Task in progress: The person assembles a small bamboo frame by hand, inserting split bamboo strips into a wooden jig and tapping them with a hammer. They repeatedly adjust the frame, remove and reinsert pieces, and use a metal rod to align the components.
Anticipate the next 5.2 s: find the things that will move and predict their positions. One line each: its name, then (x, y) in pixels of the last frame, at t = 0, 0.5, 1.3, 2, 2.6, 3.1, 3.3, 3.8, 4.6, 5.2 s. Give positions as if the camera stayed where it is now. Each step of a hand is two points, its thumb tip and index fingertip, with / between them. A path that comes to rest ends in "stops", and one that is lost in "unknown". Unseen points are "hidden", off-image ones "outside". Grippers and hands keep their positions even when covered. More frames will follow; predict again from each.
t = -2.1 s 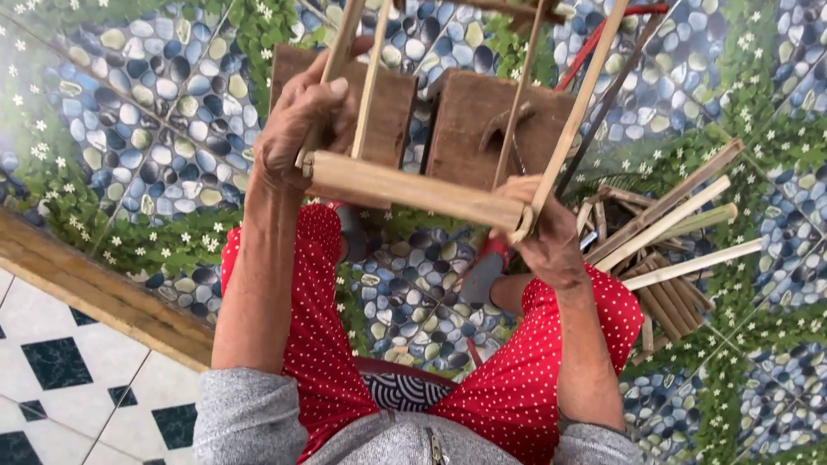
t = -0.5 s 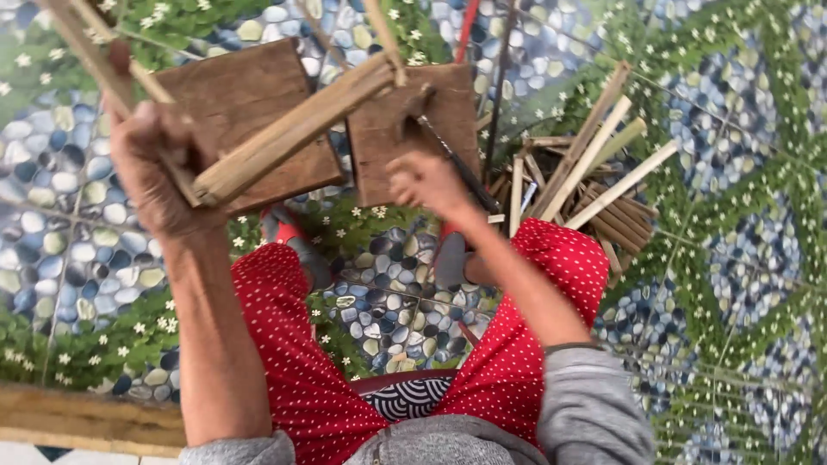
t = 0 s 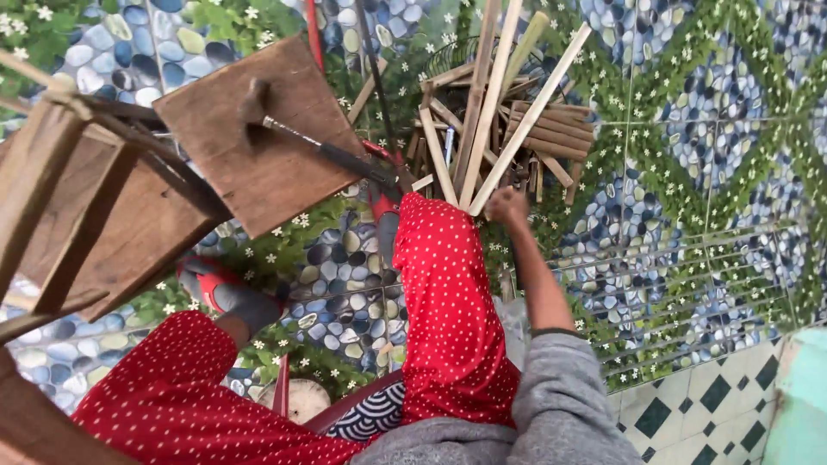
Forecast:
long pale bamboo strip: (530, 119) (528, 110) outside outside outside outside outside outside outside outside
right hand: (495, 191)/(494, 187) (483, 199)/(490, 200) (320, 32)/outside outside outside outside (82, 9)/outside outside (166, 19)/outside (261, 26)/outside

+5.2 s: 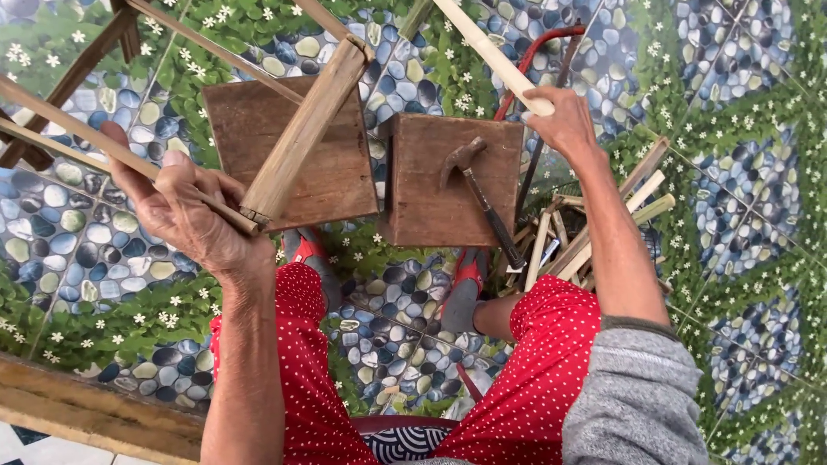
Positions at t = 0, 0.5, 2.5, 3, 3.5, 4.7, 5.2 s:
bamboo frame: (168, 90) (197, 90) hidden hidden (253, 154) (406, 193) (415, 203)
long pale bamboo strip: (491, 54) (524, 103) (586, 195) stops
short green split bamboo piece: (416, 18) (455, 65) (486, 94) (491, 92) (519, 43) (501, 178) (537, 240)
left hand: (165, 164)/(103, 136) (187, 181)/(121, 136) unknown
right hand: (532, 124)/(525, 93) (586, 183)/(577, 153) (488, 109)/(484, 93) (477, 90)/(483, 97) (524, 44)/(525, 36) (512, 187)/(512, 187) (540, 242)/(495, 212)

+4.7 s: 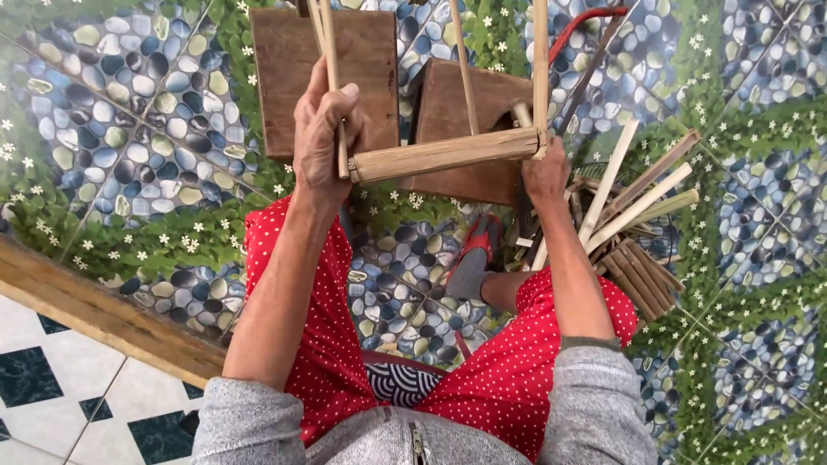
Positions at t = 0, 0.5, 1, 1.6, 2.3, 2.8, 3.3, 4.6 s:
bamboo frame: (437, 84) (443, 99) (445, 121) (444, 143) (441, 124) (434, 128) (434, 133) (431, 123)
short green split bamboo piece: (527, 136) (556, 161) (544, 180) (559, 184) (548, 175) (542, 176) (553, 183) (382, 241)
left hand: (353, 90)/(345, 41) (368, 102)/(372, 54) (356, 119)/(369, 73) (346, 117)/(358, 94) (343, 101)/(361, 91) (332, 105)/(352, 94) (327, 112)/(348, 96) (340, 84)/(355, 77)
right hand: (537, 147)/(537, 146) (559, 146)/(519, 130) (509, 170)/(505, 167) (531, 170)/(518, 179) (520, 153)/(507, 166) (519, 152)/(499, 165) (529, 160)/(504, 171) (367, 226)/(370, 246)

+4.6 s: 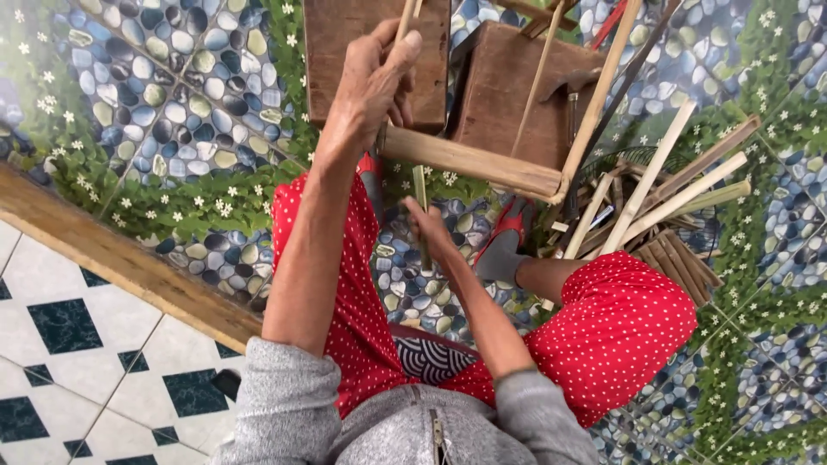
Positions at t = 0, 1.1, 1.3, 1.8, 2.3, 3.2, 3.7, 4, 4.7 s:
bamboo frame: (504, 90) (523, 67) (522, 75) (508, 99) (507, 106) (505, 132) (509, 117) (508, 111) (505, 121)
short green split bamboo piece: (421, 217) hidden hidden (470, 263) (626, 162) (630, 113) (638, 98) (636, 100) (639, 106)
left hand: (413, 41)/(425, 36) (430, 55)/(432, 37) (428, 52)/(428, 36) (422, 74)/(429, 66) (419, 79)/(426, 67) (435, 122)/(432, 109) (437, 125)/(436, 115) (435, 120)/(434, 112) (434, 121)/(415, 97)
right hand: (407, 200)/(409, 220) (395, 147)/(388, 147) (396, 158)/(390, 158) (455, 245)/(462, 235) (615, 132)/(616, 104) (592, 104)/(607, 64) (596, 100)/(617, 56) (599, 97)/(609, 58) (607, 101)/(603, 73)

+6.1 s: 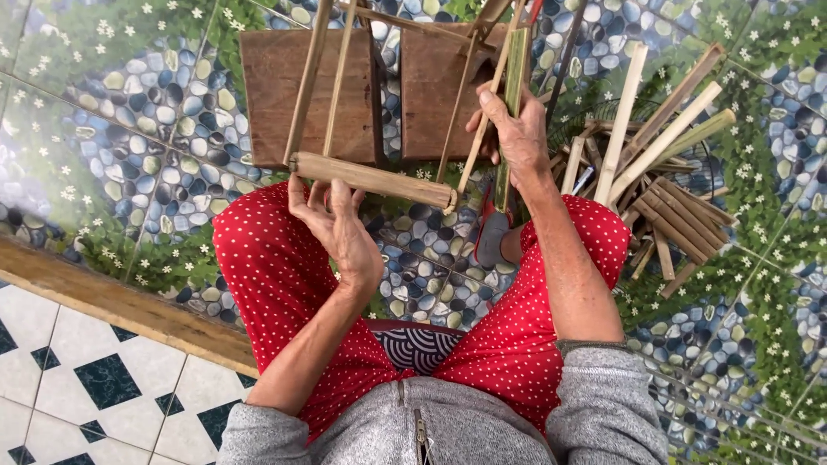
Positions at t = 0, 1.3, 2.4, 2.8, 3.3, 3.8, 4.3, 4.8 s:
bamboo frame: (401, 97) (366, 68) (384, 66) (398, 77) (389, 78) (384, 76) (387, 57) (392, 57)
short green split bamboo piece: (510, 119) (543, 71) (538, 85) (536, 102) (524, 119) (545, 97) (384, 78) (322, 79)
left hand: (336, 185)/(294, 176) (276, 85)/(214, 56) (264, 63)/(240, 30) (275, 63)/(253, 32) (279, 46)/(294, 43) (276, 32)/(286, 36) (283, 51)/(277, 25) (287, 43)/(290, 26)
right hand: (484, 94)/(479, 91) (540, 23)/(528, 21) (503, 77)/(498, 72) (506, 89)/(502, 84) (494, 107)/(495, 104) (534, 66)/(541, 65) (373, 56)/(377, 27) (316, 53)/(319, 43)

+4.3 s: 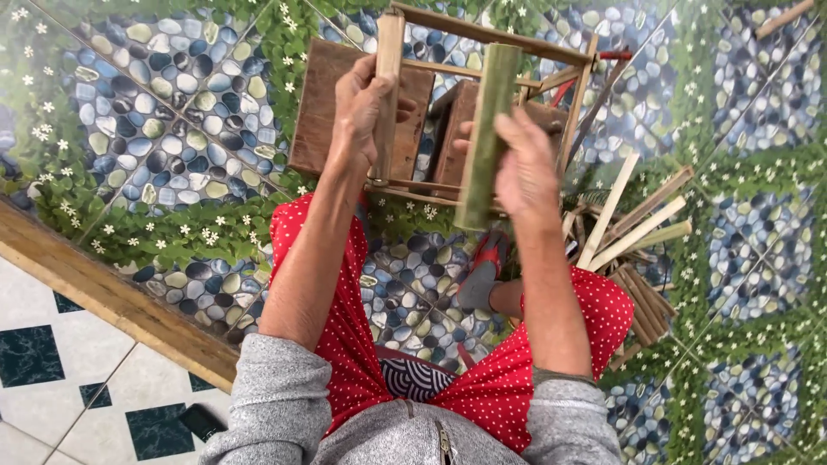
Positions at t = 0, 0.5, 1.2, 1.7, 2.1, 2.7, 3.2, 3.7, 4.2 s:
short green split bamboo piece: (487, 136) (415, 114) (416, 104) (415, 102) (411, 107) (412, 111) (413, 111) (411, 110) (406, 107)
left hand: (390, 80)/(386, 54) (397, 75)/(397, 59) (402, 75)/(398, 59) (413, 89)/(404, 72) (410, 90)/(402, 73) (411, 86)/(402, 69) (416, 88)/(403, 63) (410, 93)/(390, 66) (409, 96)/(391, 78)
right hand: (492, 118)/(490, 91) (420, 92)/(422, 83) (422, 83)/(423, 71) (421, 82)/(423, 71) (401, 152)/(404, 125) (396, 158)/(399, 129) (397, 154)/(401, 127) (642, 140)/(651, 128) (537, 184)/(547, 178)

